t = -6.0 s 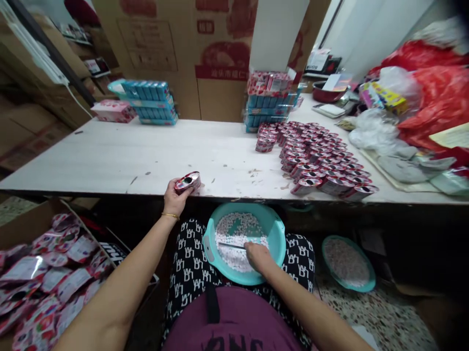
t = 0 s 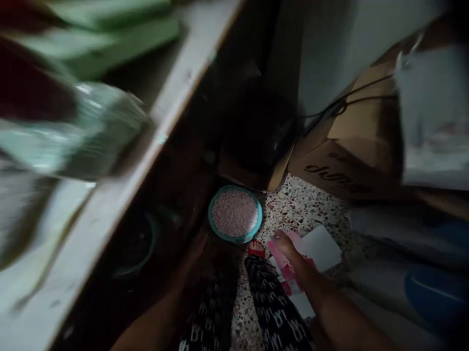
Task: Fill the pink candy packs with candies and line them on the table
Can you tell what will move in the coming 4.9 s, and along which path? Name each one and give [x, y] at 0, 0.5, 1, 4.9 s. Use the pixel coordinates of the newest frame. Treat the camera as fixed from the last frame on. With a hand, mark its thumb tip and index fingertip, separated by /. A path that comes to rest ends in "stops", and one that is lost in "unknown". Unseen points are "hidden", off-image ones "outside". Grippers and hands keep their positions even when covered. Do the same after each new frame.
teal basin full of candies: [235, 214] [235, 217] outside outside

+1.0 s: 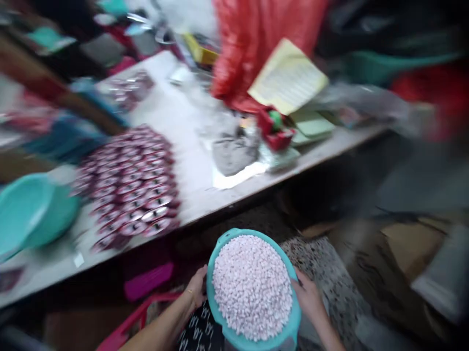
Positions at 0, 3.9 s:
teal basin full of candies: [253, 290] [111, 292]

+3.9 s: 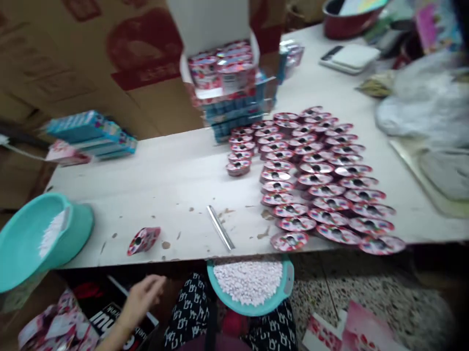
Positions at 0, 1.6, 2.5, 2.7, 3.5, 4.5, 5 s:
narrow metal scoop: [220, 227] [220, 227] [291, 310] [271, 289] [251, 274] [261, 275] [256, 272]
pink candy pack: [144, 241] [144, 241] [209, 287] [228, 272] [223, 263] [225, 258] [221, 262]
left hand: [164, 279]/[164, 285] [131, 286]/[112, 274] [203, 314]/[204, 289] [226, 295]/[224, 274] [222, 283]/[225, 269] [228, 280]/[225, 263] [221, 283]/[220, 267]

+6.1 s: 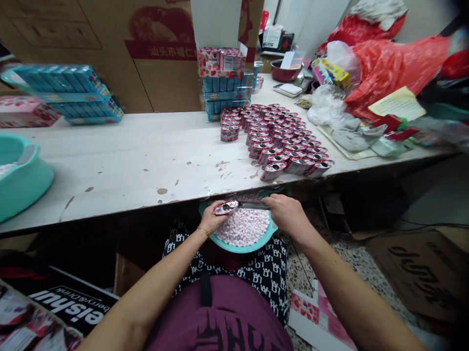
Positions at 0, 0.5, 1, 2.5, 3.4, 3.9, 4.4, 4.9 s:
narrow metal scoop: [254, 205] [245, 205] [239, 205] [266, 224] [243, 212] [249, 210] [247, 209] [254, 221]
pink candy pack: [226, 208] [222, 209] [224, 209] [233, 139] stops
pink candy pack: hidden hidden hidden hidden hidden [209, 216] [225, 211] [217, 208]
left hand: [230, 215]/[227, 204] [228, 217]/[223, 206] [230, 215]/[224, 204] [80, 205]/[59, 198] unknown
right hand: [273, 206]/[267, 207] [260, 208]/[258, 212] [251, 209]/[250, 212] [278, 230]/[272, 230] [252, 218]/[250, 219] [266, 216]/[261, 216] [264, 207]/[258, 209] [267, 223]/[260, 222]

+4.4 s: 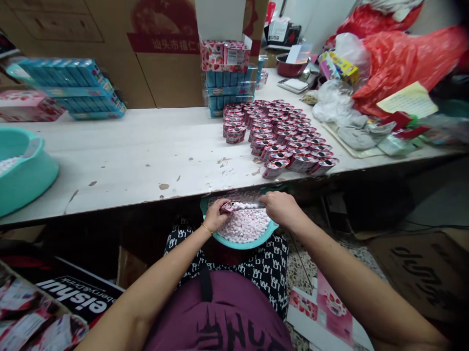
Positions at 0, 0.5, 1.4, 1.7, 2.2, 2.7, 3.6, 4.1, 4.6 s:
narrow metal scoop: [248, 206] [255, 218] [242, 201] [244, 197] [258, 213] [269, 191] [249, 207] [241, 212] [240, 212]
pink candy pack: [226, 208] [218, 204] [223, 205] [222, 204] [220, 205] [229, 194] [240, 145] stops
left hand: [230, 213]/[231, 203] [223, 211]/[217, 202] [224, 209]/[224, 199] [224, 209]/[221, 199] [222, 212]/[218, 201] [230, 199]/[226, 186] [60, 311]/[44, 308] unknown
right hand: [265, 204]/[259, 206] [268, 221]/[261, 219] [261, 200]/[253, 200] [266, 197]/[260, 199] [274, 217]/[267, 217] [290, 196]/[279, 193] unknown

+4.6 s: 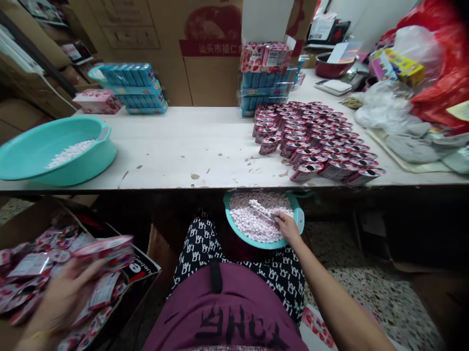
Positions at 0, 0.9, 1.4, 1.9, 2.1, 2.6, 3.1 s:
narrow metal scoop: [263, 211] [275, 209] [271, 201] [269, 214] [264, 209] [266, 203] [268, 201]
pink candy pack: [105, 253] [249, 207] [251, 203] [242, 204] [240, 204] [243, 204] [245, 204]
left hand: [127, 253]/[129, 242] [246, 201]/[248, 201] [245, 201]/[248, 200] [237, 201]/[239, 200] [235, 200]/[239, 199] [238, 201]/[241, 200] [239, 201]/[241, 200]
right hand: [277, 218]/[272, 217] [293, 215]/[284, 214] [290, 202]/[284, 203] [277, 220]/[271, 217] [276, 216]/[270, 213] [285, 206]/[276, 205] [285, 203]/[277, 204]

